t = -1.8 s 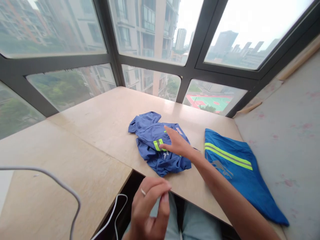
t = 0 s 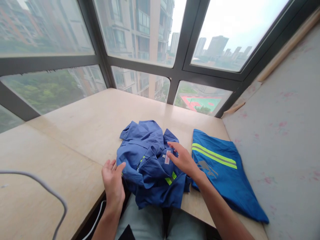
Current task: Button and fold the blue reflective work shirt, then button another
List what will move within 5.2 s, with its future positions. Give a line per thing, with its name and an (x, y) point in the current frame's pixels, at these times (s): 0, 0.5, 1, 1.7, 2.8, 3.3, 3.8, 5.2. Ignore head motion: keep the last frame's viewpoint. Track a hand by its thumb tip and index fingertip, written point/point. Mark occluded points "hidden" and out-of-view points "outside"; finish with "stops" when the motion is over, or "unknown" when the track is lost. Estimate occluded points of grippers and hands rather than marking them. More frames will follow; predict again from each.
blue button-up reflective work shirt: (153, 163) (151, 161) (156, 159) (153, 137) (143, 140) (151, 151) (156, 159) (157, 160)
left hand: (123, 161)/(112, 158) (157, 172)/(155, 156) (158, 162)/(152, 148) (113, 115)/(111, 110) unknown
right hand: (168, 153)/(165, 142) (164, 148)/(158, 148) (169, 141)/(166, 140) (220, 114)/(219, 112) (190, 126)/(186, 130) unknown

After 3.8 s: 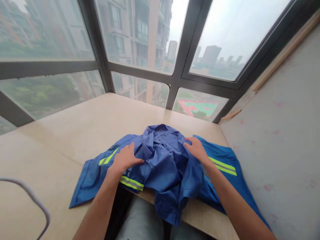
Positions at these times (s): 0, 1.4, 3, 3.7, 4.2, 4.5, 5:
blue button-up reflective work shirt: (158, 167) (158, 168) (161, 166) (155, 169) (151, 164) (149, 168) (146, 165)
right hand: (185, 144)/(184, 141) (166, 128)/(164, 130) (189, 99)/(187, 99) (181, 150)/(181, 146) (205, 122)/(208, 122) (188, 138)/(190, 134) (190, 134)/(192, 136)

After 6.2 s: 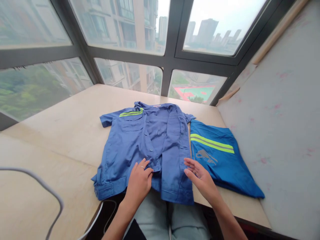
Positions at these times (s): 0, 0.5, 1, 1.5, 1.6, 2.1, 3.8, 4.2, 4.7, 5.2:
blue button-up reflective work shirt: (147, 148) (149, 148) (151, 148) (151, 150) (151, 151) (154, 158) (145, 151) (144, 152) (145, 153) (146, 150)
left hand: (151, 172)/(154, 172) (142, 186)/(145, 179) (138, 180)/(143, 173) (133, 192)/(142, 183) (127, 191)/(135, 185) (135, 193)/(143, 193) (148, 165)/(152, 159) (145, 171)/(153, 162) (146, 163)/(149, 157) (152, 166)/(151, 161)
right hand: (186, 170)/(184, 161) (174, 188)/(176, 170) (191, 182)/(187, 177) (197, 185)/(194, 178) (198, 191)/(193, 185) (221, 177)/(217, 177) unknown

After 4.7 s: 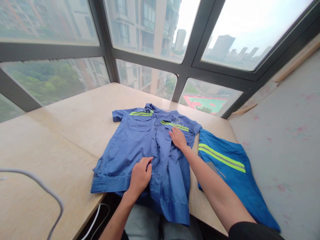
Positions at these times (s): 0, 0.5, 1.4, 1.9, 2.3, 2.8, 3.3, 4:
blue button-up reflective work shirt: (150, 155) (151, 152) (159, 150) (160, 149) (161, 150) (162, 151) (159, 149) (160, 149)
left hand: (150, 165)/(154, 160) (156, 170)/(156, 164) (149, 165)/(150, 161) (124, 163)/(112, 158) (112, 184)/(114, 164) (93, 181)/(88, 174) (141, 183)/(145, 175) (162, 182)/(159, 166)
right hand: (170, 132)/(171, 128) (170, 132)/(172, 127) (175, 128)/(176, 124) stops

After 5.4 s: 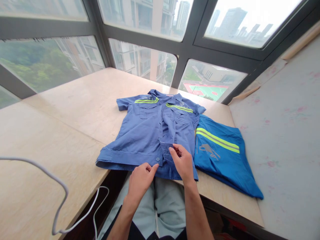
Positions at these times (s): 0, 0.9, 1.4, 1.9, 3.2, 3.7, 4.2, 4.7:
left hand: (157, 164)/(151, 176) (167, 155)/(165, 164) (170, 150)/(170, 152) (169, 150)/(169, 154) (170, 153)/(168, 161) (166, 153)/(162, 167) (165, 154)/(162, 158) (163, 153)/(164, 152)
right hand: (171, 148)/(170, 146) (181, 147)/(180, 142) (174, 147)/(173, 142) (174, 149)/(173, 142) (170, 151)/(167, 144) stops

